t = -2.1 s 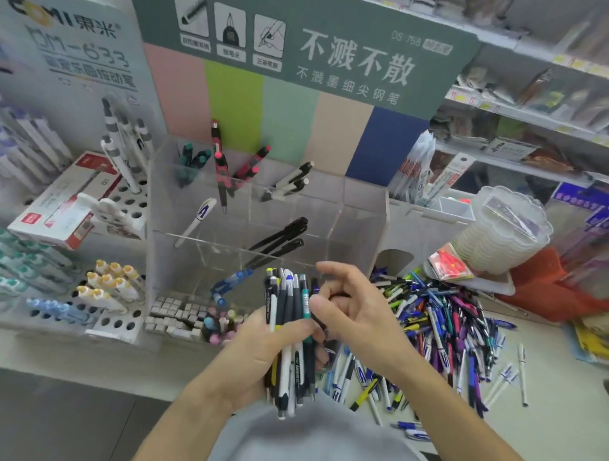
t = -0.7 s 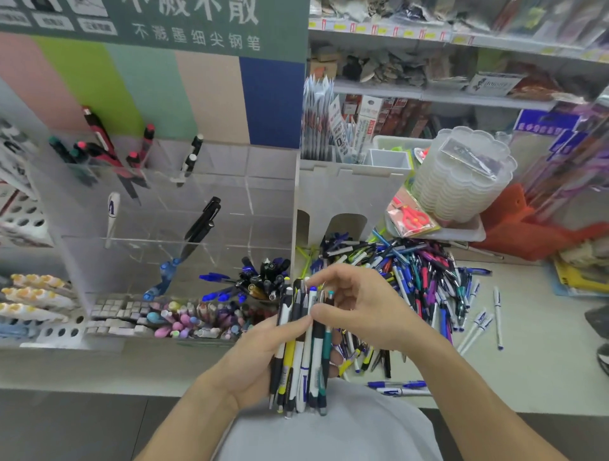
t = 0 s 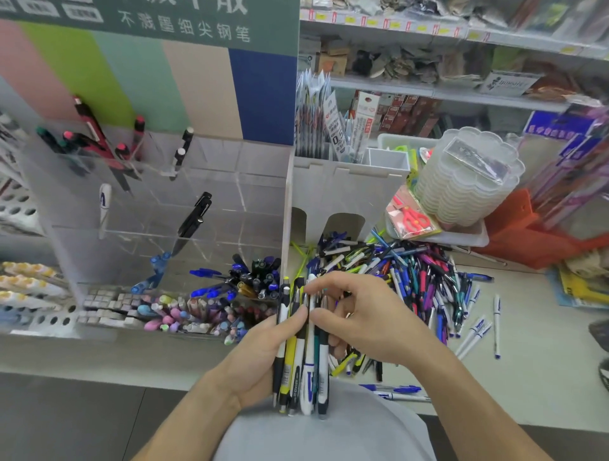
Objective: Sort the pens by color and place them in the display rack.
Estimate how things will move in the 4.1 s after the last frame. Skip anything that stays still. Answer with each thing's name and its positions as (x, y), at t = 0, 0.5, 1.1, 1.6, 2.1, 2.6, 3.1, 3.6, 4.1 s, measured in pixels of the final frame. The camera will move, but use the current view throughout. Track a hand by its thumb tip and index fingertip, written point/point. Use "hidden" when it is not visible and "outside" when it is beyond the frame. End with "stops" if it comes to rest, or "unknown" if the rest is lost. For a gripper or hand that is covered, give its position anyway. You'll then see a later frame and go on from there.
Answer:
bunch of assorted pens: (301, 347) (301, 347) (299, 351) (301, 353) (306, 352) (305, 347) (296, 362) (298, 350) (299, 358)
bunch of black-and-white pens: hidden (324, 364) (362, 317) (351, 312) (352, 313) (351, 301) (299, 299) (325, 328) (334, 332)
left hand: (309, 310)/(334, 321) (322, 314)/(340, 320) (323, 330)/(329, 312) (320, 335)/(327, 319) (319, 361)/(329, 323) (317, 336)/(324, 312) (280, 357)/(322, 319) (292, 316)/(317, 297) (291, 314)/(324, 309)
right hand: (317, 309)/(306, 291) (323, 331)/(332, 311) (356, 270)/(346, 290) (310, 333)/(326, 315) (313, 331)/(343, 328) (310, 321)/(326, 300) (259, 321)/(263, 303) (283, 302)/(277, 285) (286, 309)/(289, 299)

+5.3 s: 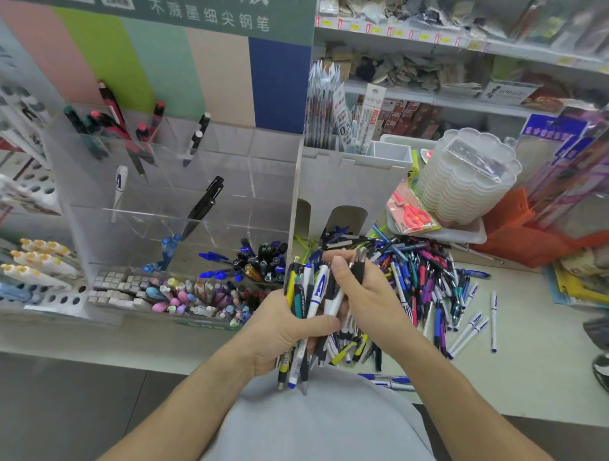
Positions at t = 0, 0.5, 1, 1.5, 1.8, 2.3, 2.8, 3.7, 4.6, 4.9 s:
bunch of assorted pens: (300, 321) (299, 323) (285, 301) (298, 320) (306, 326) (283, 312) (282, 297) (134, 241) (124, 178) (111, 179)
bunch of black-and-white pens: (341, 295) (349, 301) (342, 306) (341, 313) (343, 325) (357, 342) (334, 352) (268, 230) (214, 174) (218, 113)
left hand: (339, 326)/(337, 312) (337, 311)/(332, 312) (312, 281)/(318, 278) (337, 305)/(331, 299) (346, 317)/(331, 314) (324, 297)/(308, 304) (318, 293)/(303, 283) (170, 217)/(165, 218) (154, 148)/(153, 155) (138, 150)/(144, 152)
right hand: (332, 259)/(324, 259) (329, 275)/(328, 282) (329, 308)/(333, 306) (340, 269)/(318, 279) (329, 284)/(307, 296) (327, 296)/(328, 320) (283, 347)/(300, 349) (290, 219)/(293, 209) (194, 166)/(196, 146) (199, 105)/(197, 84)

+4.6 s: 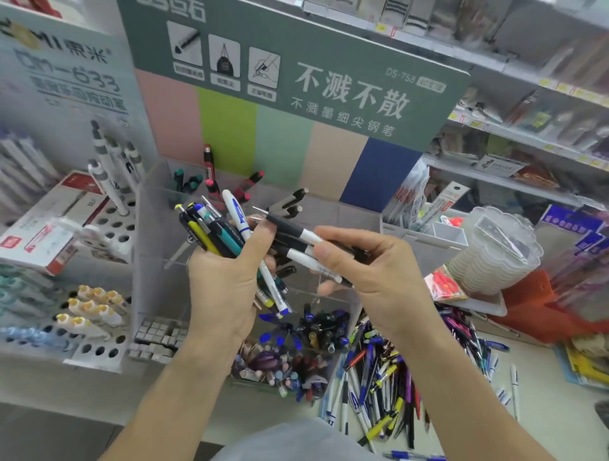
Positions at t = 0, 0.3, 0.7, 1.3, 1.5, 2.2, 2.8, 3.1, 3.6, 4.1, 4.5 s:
bunch of assorted pens: (233, 249) (221, 249) (226, 262) (261, 320) (264, 342) (339, 422) (355, 436) (350, 432) (332, 418) (334, 386) (325, 385)
bunch of black-and-white pens: (316, 252) (319, 191) (288, 196) (280, 203) stops
bunch of yellow-and-black pens: hidden hidden hidden hidden hidden (330, 384) (353, 396) (356, 374) (387, 318) (364, 342) (363, 377)
left hand: (266, 223)/(264, 230) (254, 225)/(252, 224) (257, 236)/(255, 236) (268, 282)/(288, 294) (272, 294)/(300, 313) (370, 397)/(375, 389) (387, 432)/(391, 405) (374, 425)/(382, 412) (359, 397)/(361, 386) (351, 367)/(351, 350) (354, 363)/(348, 355)
right hand: (319, 252)/(317, 232) (316, 189)/(318, 171) (285, 194)/(271, 186) (288, 183)/(299, 158) (287, 249)/(292, 233) (355, 370)/(347, 349) (373, 348)/(368, 348) (376, 348)/(359, 332) (422, 298)/(404, 299) (376, 374)/(388, 365) (369, 386)/(349, 351)

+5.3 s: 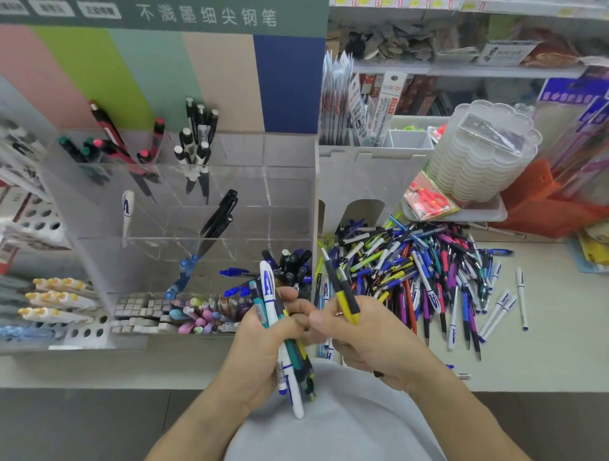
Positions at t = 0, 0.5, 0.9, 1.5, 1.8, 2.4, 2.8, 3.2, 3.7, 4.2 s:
bunch of assorted pens: (284, 337) (282, 342) (278, 341) (258, 312) (258, 305) (201, 247) (227, 264) (243, 276) (243, 294) (227, 295)
bunch of yellow-and-black pens: (346, 304) (320, 313) (315, 336) (323, 324) (313, 320) (291, 185) (252, 125) (260, 146) (217, 137) (217, 137)
pair of white pens with blue markings: hidden hidden hidden (262, 304) (265, 294) (207, 246) (240, 265) (256, 277) (256, 294) (244, 289)
teal-and-black pen: hidden hidden hidden hidden hidden hidden (207, 253) (229, 275) (228, 294) (210, 305)
left hand: (313, 330)/(306, 299) (306, 339)/(316, 285) (306, 342)/(313, 284) (288, 296)/(290, 276) (289, 284)/(283, 286) (211, 207)/(221, 206) (247, 235)/(247, 226) (254, 242)/(262, 227) (253, 252)/(265, 235) (224, 269)/(237, 249)
right hand: (311, 314)/(329, 335) (296, 339)/(309, 333) (297, 357)/(314, 363) (298, 343)/(314, 355) (292, 340)/(289, 331) (293, 172)/(293, 185) (245, 126)/(255, 115) (265, 150)/(263, 137) (264, 156)/(261, 132) (266, 326)/(264, 299)

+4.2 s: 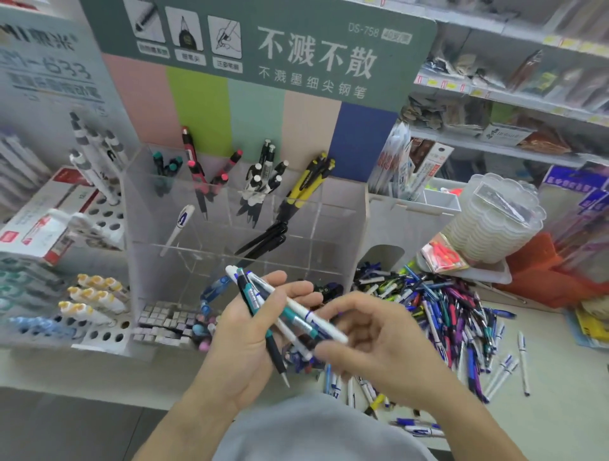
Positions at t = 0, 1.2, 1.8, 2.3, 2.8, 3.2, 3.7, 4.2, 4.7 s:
bunch of assorted pens: (281, 316) (254, 369) hidden hidden hidden hidden hidden hidden hidden
pair of white pens with blue markings: (290, 312) (274, 345) (204, 195) (174, 227) stops
teal-and-black pen: (261, 323) (249, 373) (185, 337) (199, 320) (95, 187) (135, 144) (164, 157) (188, 173) hidden
teal-and-black pen: (295, 321) (258, 403) (203, 343) (211, 307) (228, 198) (177, 142) (175, 160) (175, 160) hidden
left hand: (281, 290)/(289, 273) (278, 347)/(280, 347) (191, 285)/(214, 293) (196, 283)/(214, 269) (95, 164)/(131, 159) (150, 153)/(146, 141) (171, 168)/(147, 149) (419, 357)/(418, 350) (361, 397)/(338, 356)
right hand: (315, 350)/(318, 324) (269, 314)/(268, 309) (215, 193)/(214, 181) (219, 304)/(231, 285) (268, 188)/(264, 179) (178, 127)/(167, 111) (186, 139)/(182, 115) (455, 343)/(465, 335) (407, 416)/(427, 385)

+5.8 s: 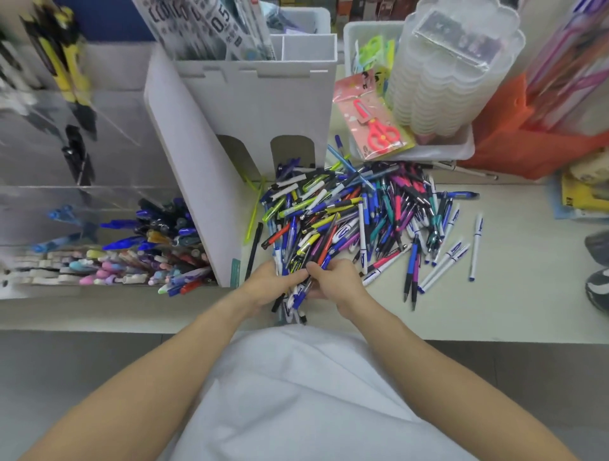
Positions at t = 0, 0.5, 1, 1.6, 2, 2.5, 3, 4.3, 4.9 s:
bunch of mostly blue and white pens: (297, 280) (286, 272) (287, 261) (302, 250) (307, 242) (326, 246) (337, 264) (338, 277) (337, 290)
left hand: (311, 271)/(305, 267) (308, 256)/(296, 270) (308, 275)/(309, 252) (323, 273)/(325, 254) (325, 263)/(325, 252) (356, 250)/(354, 254) (364, 283)/(366, 282) (361, 285)/(369, 278) (361, 291)/(363, 273)
right hand: (308, 265)/(315, 279) (302, 252)/(298, 273) (304, 261)/(306, 279) (313, 249)/(318, 253) (326, 226)/(338, 226) (313, 201)/(339, 166) (346, 199)/(369, 160) (320, 223)/(333, 183) (326, 226)/(312, 230)

